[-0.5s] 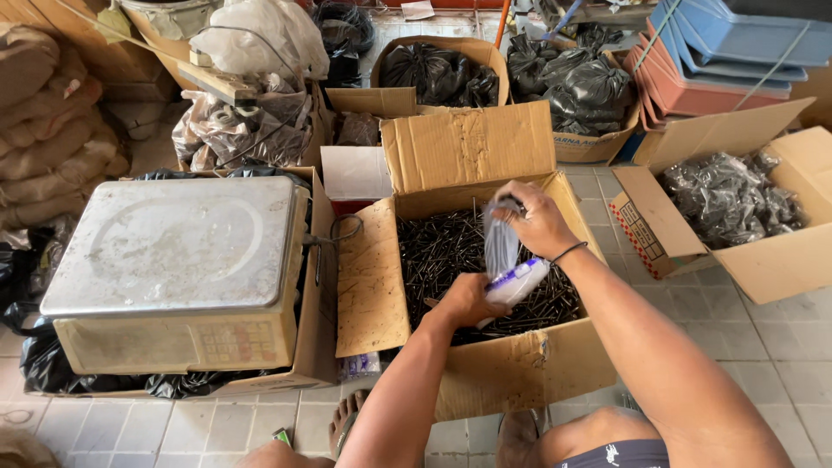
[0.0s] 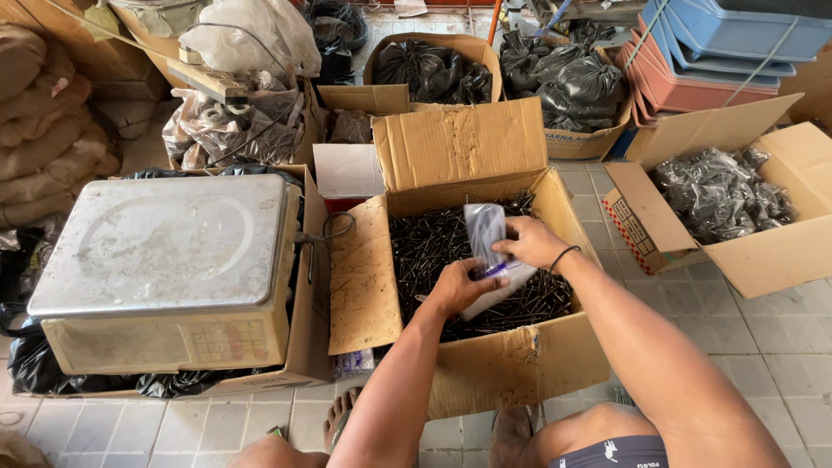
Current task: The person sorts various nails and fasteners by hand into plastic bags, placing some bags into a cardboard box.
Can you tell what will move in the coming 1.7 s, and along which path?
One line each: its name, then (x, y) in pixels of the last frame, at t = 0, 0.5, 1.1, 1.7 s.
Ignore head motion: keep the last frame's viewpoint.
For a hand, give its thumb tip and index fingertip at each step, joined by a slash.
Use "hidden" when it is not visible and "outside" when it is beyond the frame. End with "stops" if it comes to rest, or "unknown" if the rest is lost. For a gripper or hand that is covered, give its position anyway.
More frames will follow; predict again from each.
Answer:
purple and white pack of plastic bags: (497, 285) (477, 301) (515, 308) (508, 304)
clear plastic bag: (485, 234) (453, 268) (488, 187) (468, 216)
left hand: (509, 284)/(495, 273) (477, 256)/(467, 236) (512, 301)/(520, 285) (461, 191)/(464, 189)
right hand: (486, 247)/(488, 238) (457, 262)/(451, 256) (496, 162)/(516, 162) (471, 205)/(486, 189)

